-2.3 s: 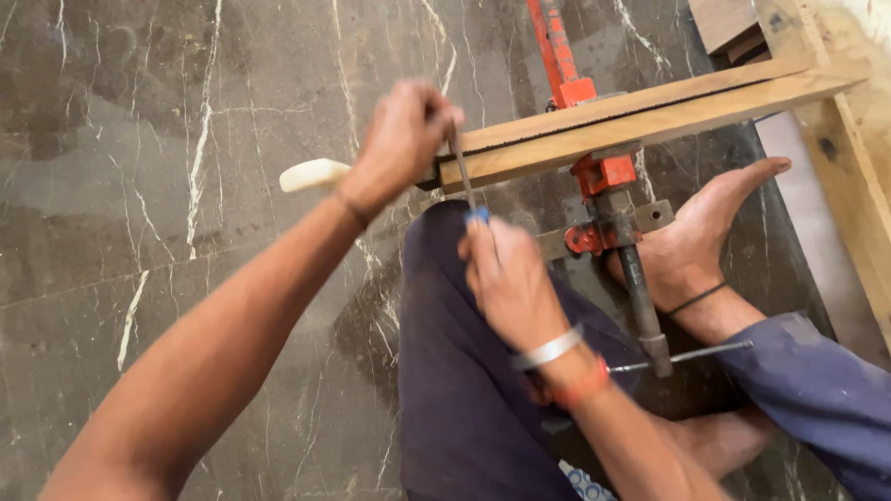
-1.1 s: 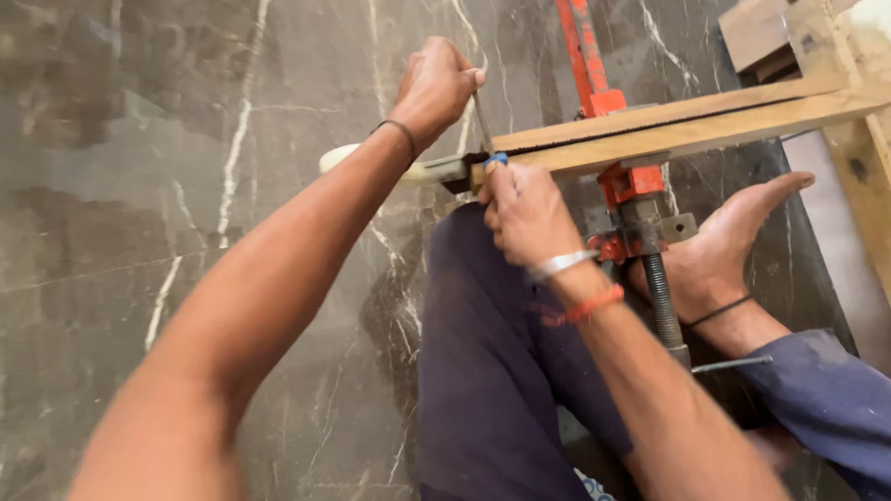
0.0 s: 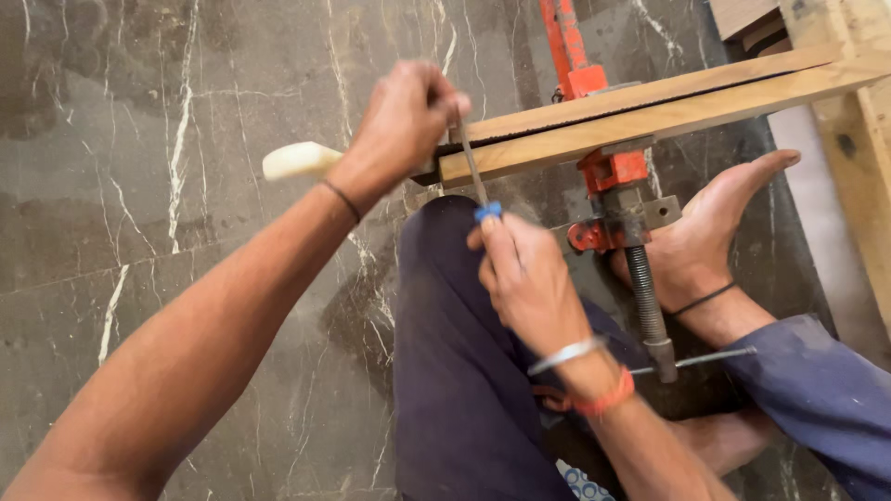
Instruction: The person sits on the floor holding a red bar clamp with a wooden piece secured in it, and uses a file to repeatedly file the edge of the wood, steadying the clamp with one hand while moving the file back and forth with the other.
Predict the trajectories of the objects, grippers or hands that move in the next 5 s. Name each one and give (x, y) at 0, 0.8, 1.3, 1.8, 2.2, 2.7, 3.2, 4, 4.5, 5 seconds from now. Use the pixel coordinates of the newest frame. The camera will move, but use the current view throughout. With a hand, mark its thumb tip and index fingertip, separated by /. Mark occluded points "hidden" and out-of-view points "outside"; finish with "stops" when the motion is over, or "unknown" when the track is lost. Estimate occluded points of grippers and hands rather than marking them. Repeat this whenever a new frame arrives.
metal file with blue handle: (487, 210) (494, 210) (499, 228) (489, 209) (502, 171) (485, 188) (476, 176) (477, 182) (471, 150) (479, 192)
left hand: (458, 103)/(442, 112) (476, 94)/(456, 95) (477, 111)/(458, 116) (475, 99)/(460, 109) (473, 57)/(454, 72) (461, 82)/(447, 98) (459, 73)/(438, 76) (465, 80)/(446, 90) (454, 63)/(434, 67) (458, 84)/(443, 93)
right hand: (491, 217)/(475, 250) (493, 212)/(487, 226) (495, 230)/(493, 273) (481, 216)/(481, 237) (507, 187)/(487, 219) (488, 202)/(475, 236) (477, 194)/(471, 236) (475, 197)/(474, 241) (471, 169)/(468, 210) (474, 201)/(471, 243)

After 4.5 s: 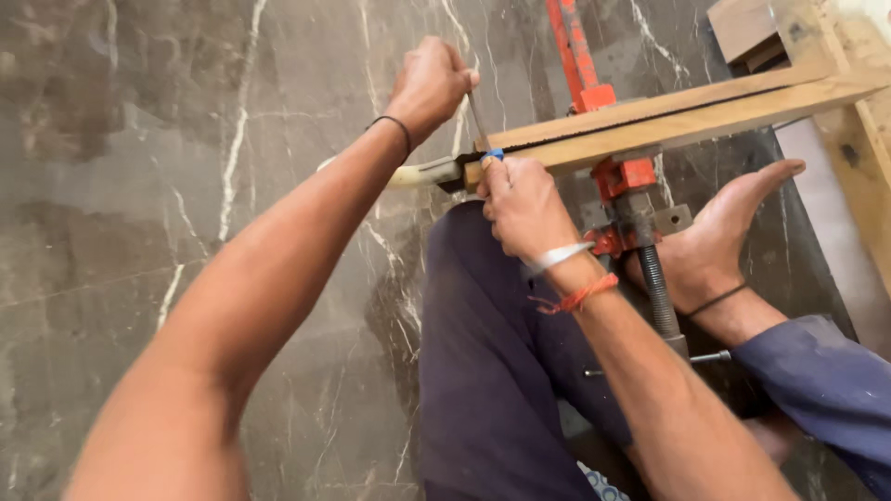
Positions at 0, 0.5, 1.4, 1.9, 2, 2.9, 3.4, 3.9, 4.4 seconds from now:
metal file with blue handle: (491, 154) (499, 190) (496, 185) (495, 177) (494, 153) (501, 188) (495, 165) (487, 158) (486, 159)
left hand: (476, 80)/(458, 84) (480, 95)/(467, 104) (483, 89)/(462, 98) (479, 81)/(456, 85) (476, 73)/(458, 80) (487, 88)/(469, 93) (480, 83)/(460, 97) (472, 86)/(451, 88) (471, 83)/(452, 85)
right hand: (492, 167)/(489, 205) (495, 193)/(492, 233) (469, 198)/(485, 210) (491, 180)/(490, 223) (493, 160)/(490, 203) (497, 182)/(497, 226) (494, 173)/(493, 217) (490, 165)/(485, 209) (487, 162)/(484, 199)

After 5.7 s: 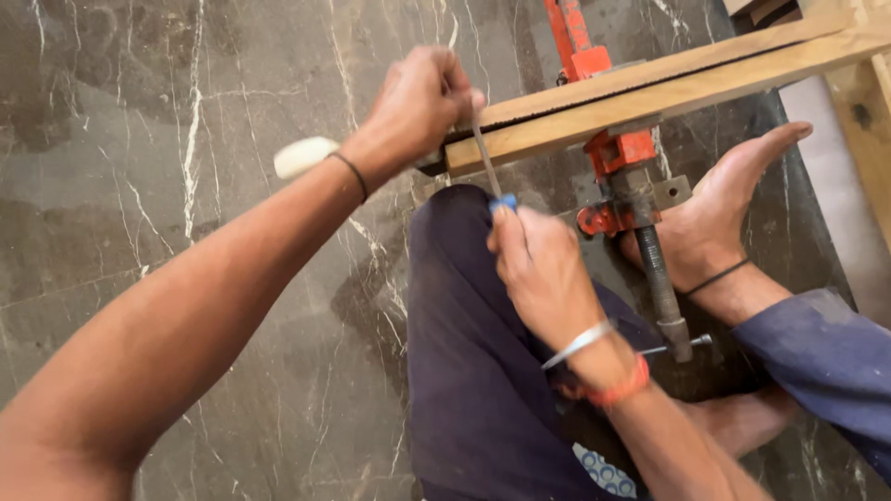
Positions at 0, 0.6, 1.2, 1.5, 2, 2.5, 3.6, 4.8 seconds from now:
metal file with blue handle: (503, 202) (484, 134) (496, 155) (494, 154) (495, 157) (488, 131) (507, 176) (491, 189)
left hand: (470, 93)/(450, 95) (470, 48)/(450, 47) (478, 65)/(460, 63) (480, 59)/(459, 54) (481, 58)/(459, 57) (472, 49)/(454, 48) (483, 76)/(463, 84) (470, 87)/(451, 95)
right hand: (500, 203)/(498, 237) (482, 149)/(486, 187) (494, 162)/(494, 210) (483, 165)/(495, 191) (492, 155)/(504, 180) (486, 137)/(491, 173) (506, 193)/(496, 164) (497, 199)/(488, 173)

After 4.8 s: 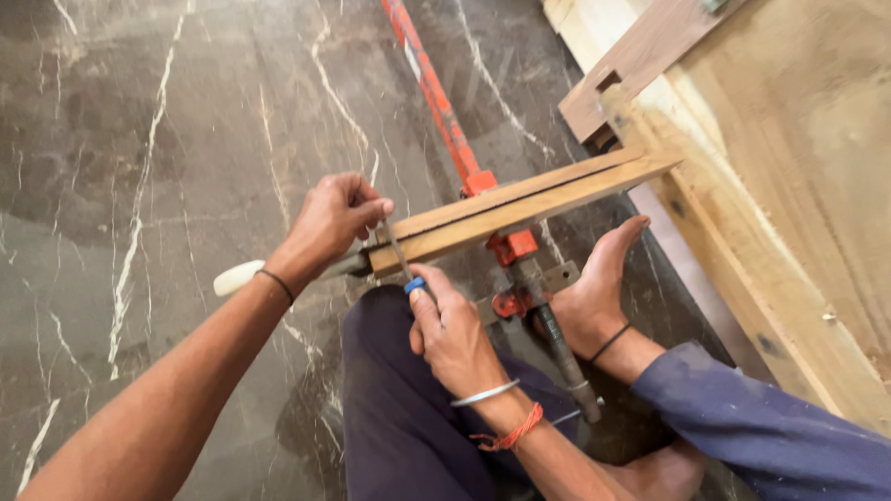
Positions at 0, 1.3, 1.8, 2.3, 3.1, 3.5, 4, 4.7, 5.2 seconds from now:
right hand: (415, 292)/(408, 270) (409, 293)/(402, 274) (413, 293)/(406, 273) (413, 294)/(409, 274) (423, 283)/(420, 259) (514, 292)/(638, 219) (519, 277)/(634, 211) (516, 288)/(638, 217) (433, 327)/(429, 319)

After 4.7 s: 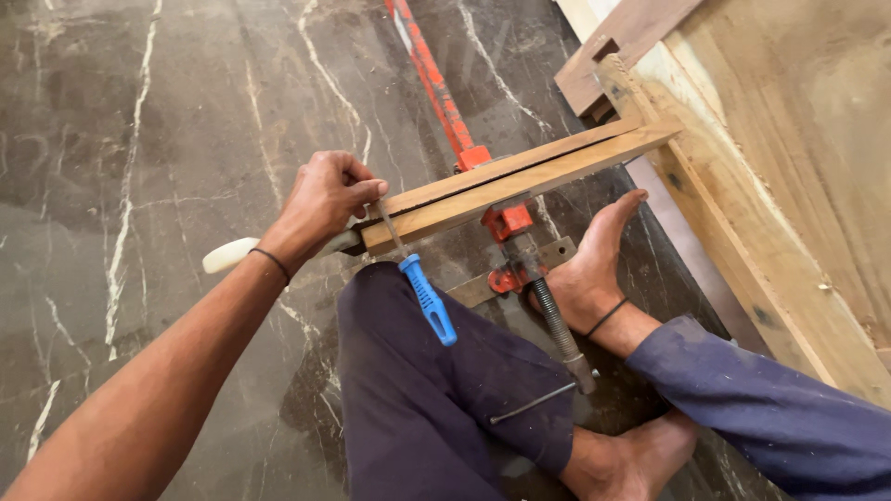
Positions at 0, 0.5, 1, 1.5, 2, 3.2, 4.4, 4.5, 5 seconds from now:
metal file with blue handle: (409, 260) (411, 260) (414, 284) (409, 269) (407, 262) (419, 279) (411, 267) (399, 238) (399, 234)
left hand: (383, 185)/(369, 191) (384, 183)/(370, 189) (388, 197)/(372, 199) (389, 183)/(372, 186) (393, 180)/(375, 182) (389, 192)/(374, 196) (384, 183)/(368, 187) (374, 165)/(357, 169) (381, 165)/(361, 167)
right hand: (511, 267)/(633, 193) (428, 307)/(424, 300) (413, 292)/(406, 303) (409, 272)/(407, 292) (406, 272)/(408, 299) (404, 275)/(407, 295) (401, 253)/(407, 278) (400, 237)/(403, 267) (394, 236)/(396, 272)

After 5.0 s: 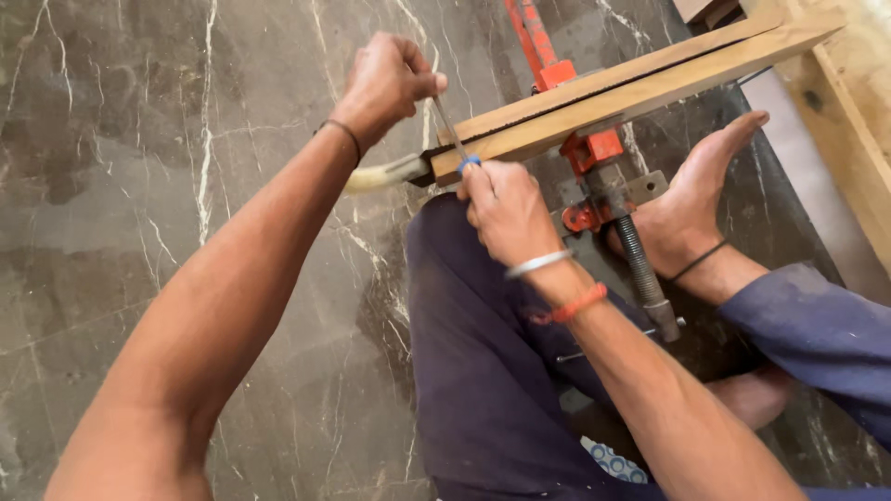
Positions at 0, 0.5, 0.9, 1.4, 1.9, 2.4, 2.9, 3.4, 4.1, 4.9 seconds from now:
metal file with blue handle: (468, 163) (468, 155) (480, 177) (488, 197) (470, 155) (472, 152) (478, 171) (483, 185) (499, 157) (481, 197)
left hand: (448, 84)/(427, 88) (442, 67)/(422, 73) (457, 85)/(436, 91) (461, 100)/(441, 107) (455, 75)/(439, 89) (454, 70)/(431, 75) (458, 86)/(437, 89) (464, 99)/(442, 100) (471, 54)/(446, 65) (462, 104)/(440, 101)
right hand: (464, 163)/(465, 203) (473, 161)/(470, 198) (484, 180)/(479, 214) (488, 198)/(485, 235) (470, 155)/(470, 194) (473, 159)/(474, 197) (479, 179)/(481, 217) (479, 188)/(479, 223) (506, 173)/(487, 195) (477, 201)/(471, 228)

